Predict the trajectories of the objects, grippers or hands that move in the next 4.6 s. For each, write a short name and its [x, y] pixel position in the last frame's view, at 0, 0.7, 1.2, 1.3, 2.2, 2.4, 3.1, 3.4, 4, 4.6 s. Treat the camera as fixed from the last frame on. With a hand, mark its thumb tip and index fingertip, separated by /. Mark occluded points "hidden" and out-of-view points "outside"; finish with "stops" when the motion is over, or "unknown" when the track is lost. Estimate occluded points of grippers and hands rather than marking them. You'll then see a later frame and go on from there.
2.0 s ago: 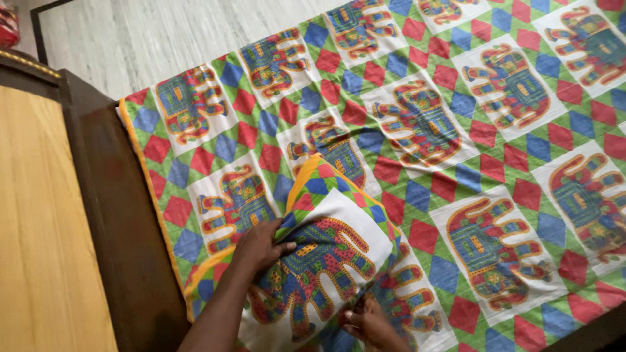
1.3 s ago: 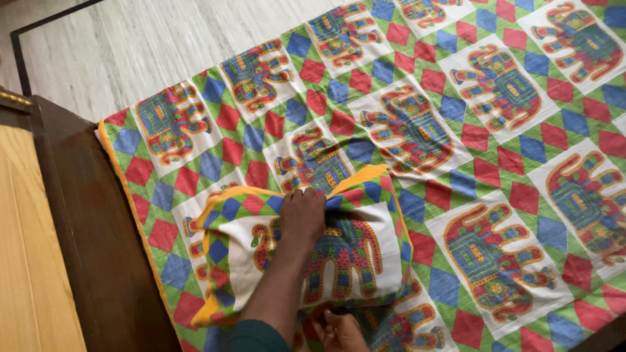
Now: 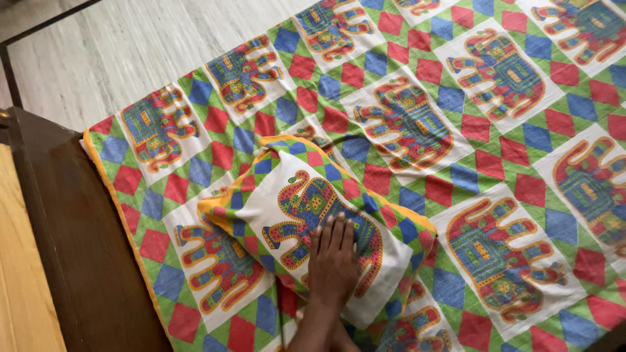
colorful elephant-print pillowcase: [321, 227] [318, 225] [316, 226] [317, 227] [311, 236] [308, 236] [297, 247] [299, 247] [292, 254] [294, 253]
left hand: [354, 245]/[348, 221] [326, 312]/[293, 300] [369, 333]/[348, 321] [365, 329]/[344, 319] [308, 332]/[305, 331] [330, 349]/[337, 344] outside/[317, 348] outside/[304, 350] outside outside/[301, 344]
right hand: [324, 310]/[324, 298] [365, 310]/[367, 307] [388, 313]/[391, 298] [387, 315]/[387, 301] [341, 339]/[340, 328] [345, 330]/[344, 326] outside/[345, 332] outside/[330, 343] outside outside

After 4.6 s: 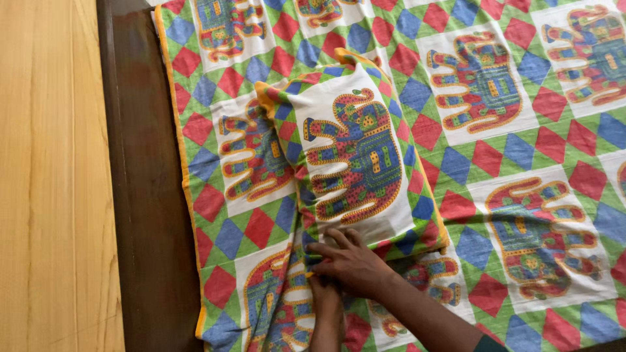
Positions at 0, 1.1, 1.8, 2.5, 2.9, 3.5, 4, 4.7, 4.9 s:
colorful elephant-print pillowcase: [354, 164] [354, 158] [344, 160] [347, 144] [343, 150] [352, 158] [356, 155] [365, 149] [363, 144]
dark floral pillow: hidden [351, 265] [346, 264] [349, 244] [346, 251] [323, 266] [351, 254] [321, 263] [323, 261]
left hand: [335, 263]/[333, 252] [318, 278]/[322, 253] [305, 283]/[311, 259] [307, 294]/[312, 283] [301, 301]/[306, 283] [306, 283]/[293, 260] [346, 264]/[348, 251] [424, 258]/[432, 245] [430, 256]/[439, 242]
right hand: [335, 281]/[314, 271] [321, 246]/[316, 243] [302, 228]/[298, 226] [314, 167]/[304, 162] [309, 174]/[299, 171] [325, 228]/[317, 208] [386, 262]/[383, 246] [418, 264]/[424, 262] [419, 261]/[425, 258]

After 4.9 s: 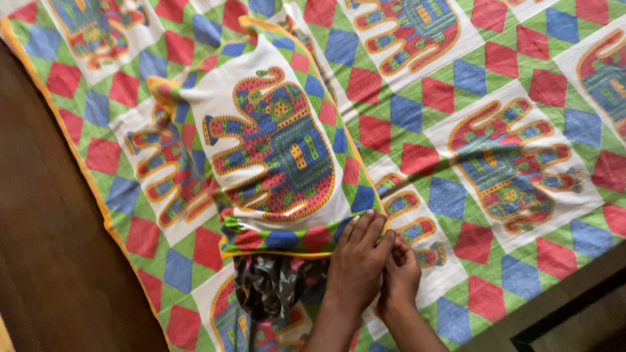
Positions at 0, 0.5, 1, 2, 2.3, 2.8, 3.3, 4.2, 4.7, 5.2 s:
colorful elephant-print pillowcase: [274, 147] [276, 140] [273, 147] [278, 139] [276, 143] [285, 145] [283, 143] [284, 131] [277, 106] [278, 111]
dark floral pillow: [284, 280] [288, 274] [296, 275] [298, 266] [359, 245] [322, 263] [351, 266] [332, 258] [337, 240] [340, 246]
left hand: [384, 250]/[391, 231] [393, 235]/[393, 230] [380, 210]/[384, 207] [369, 204]/[376, 187] [348, 239]/[350, 227] [277, 267]/[267, 256] [290, 268]/[258, 258] [307, 265]/[283, 247] [318, 280]/[291, 253] [311, 286]/[283, 267]
right hand: [384, 246]/[390, 240] [390, 247]/[390, 237] [400, 283]/[401, 276] [417, 290]/[419, 279] [408, 246]/[416, 240] [336, 235]/[325, 220] [263, 265]/[242, 252] [242, 217]/[239, 214] [228, 168]/[220, 166] [236, 185]/[230, 179]

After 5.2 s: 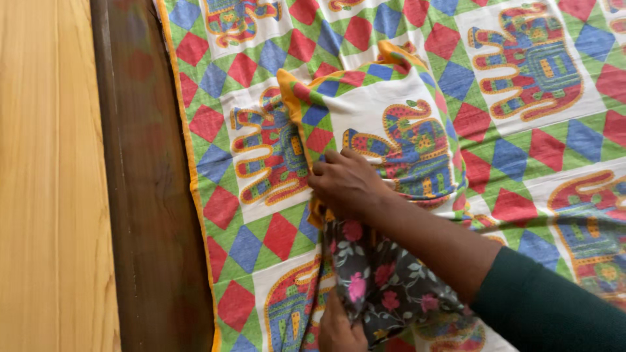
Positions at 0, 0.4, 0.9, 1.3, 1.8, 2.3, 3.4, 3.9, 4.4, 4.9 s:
colorful elephant-print pillowcase: [379, 137] [386, 143] [385, 150] [391, 147] [387, 152] [391, 147] [395, 152] [393, 155] [409, 156] [405, 164]
dark floral pillow: [396, 284] [400, 283] [416, 288] [366, 281] [369, 280] [384, 274] [430, 295] [407, 293] [402, 304] [411, 302]
left hand: [355, 314]/[334, 285] [364, 312]/[319, 281] [376, 265]/[361, 237] [480, 240]/[478, 212] [476, 244]/[468, 210] [482, 226]/[473, 198] [470, 195]/[467, 194] [463, 207]/[464, 196] [458, 237]/[472, 213] [385, 273]/[361, 242]
right hand: [327, 196]/[323, 189] [352, 190]/[351, 183] [439, 211]/[438, 201] [474, 240]/[481, 245] [458, 253]/[455, 251] [462, 262]/[473, 247] [475, 301]/[502, 318] [453, 319]/[476, 329] [459, 306]/[486, 274] [419, 268]/[423, 240]

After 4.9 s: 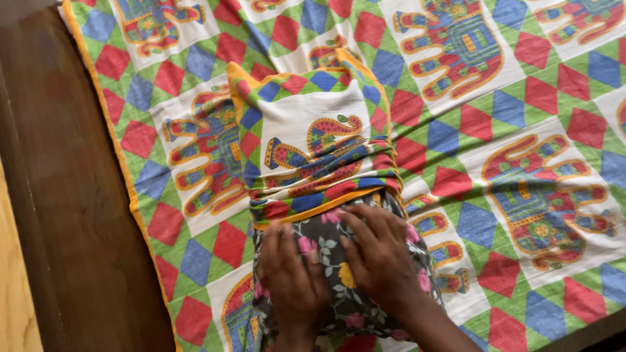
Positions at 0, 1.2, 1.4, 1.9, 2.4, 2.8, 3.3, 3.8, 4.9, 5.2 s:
colorful elephant-print pillowcase: [315, 140] [310, 139] [312, 137] [314, 128] [314, 117] [311, 121] [300, 135] [309, 135] [314, 144] [317, 139]
dark floral pillow: [337, 274] [342, 274] [342, 276] [351, 272] [353, 261] [353, 260] [354, 268] [339, 271] [326, 273] [331, 270]
left hand: [312, 251]/[283, 225] [311, 249]/[271, 227] [319, 248]/[278, 233] [329, 251]/[301, 244] [333, 248]/[310, 253] [324, 252]/[300, 252] [314, 262]/[282, 258] [300, 238]/[272, 214] [409, 215]/[401, 195] [414, 214]/[407, 200]
right hand: [344, 240]/[341, 212] [257, 225]/[258, 217] [263, 214]/[265, 210] [268, 189]/[266, 189] [263, 161]/[264, 160] [260, 181]/[256, 177] [275, 223]/[258, 218] [346, 216]/[334, 209] [403, 219]/[405, 220] [403, 223]/[414, 219]

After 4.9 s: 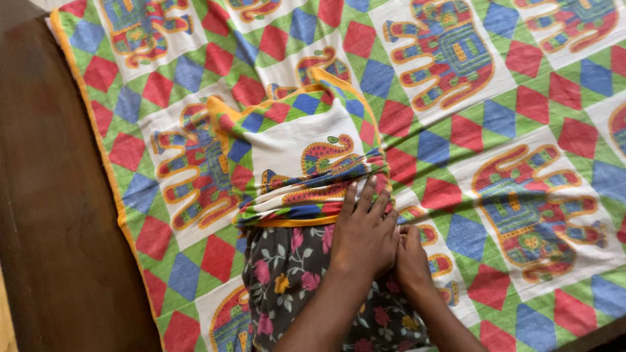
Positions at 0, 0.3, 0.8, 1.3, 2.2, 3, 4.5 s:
colorful elephant-print pillowcase: [303, 156] [307, 151] [315, 154] [319, 153] [322, 157] [316, 159] [315, 163]
dark floral pillow: [318, 286] [321, 284] [340, 290] [359, 286] [359, 278] [360, 290] [347, 292]
left hand: [399, 229]/[391, 208] [404, 227]/[398, 212] [400, 206]/[390, 198] [401, 193]/[388, 186] [403, 184]/[390, 175] [374, 234]/[374, 213] [308, 262]/[281, 240]
right hand: [395, 230]/[397, 231] [394, 235]/[405, 231] [402, 244]/[423, 242] [406, 251]/[426, 266] [409, 268]/[429, 282] [382, 227]/[390, 219] [257, 239]/[251, 230]

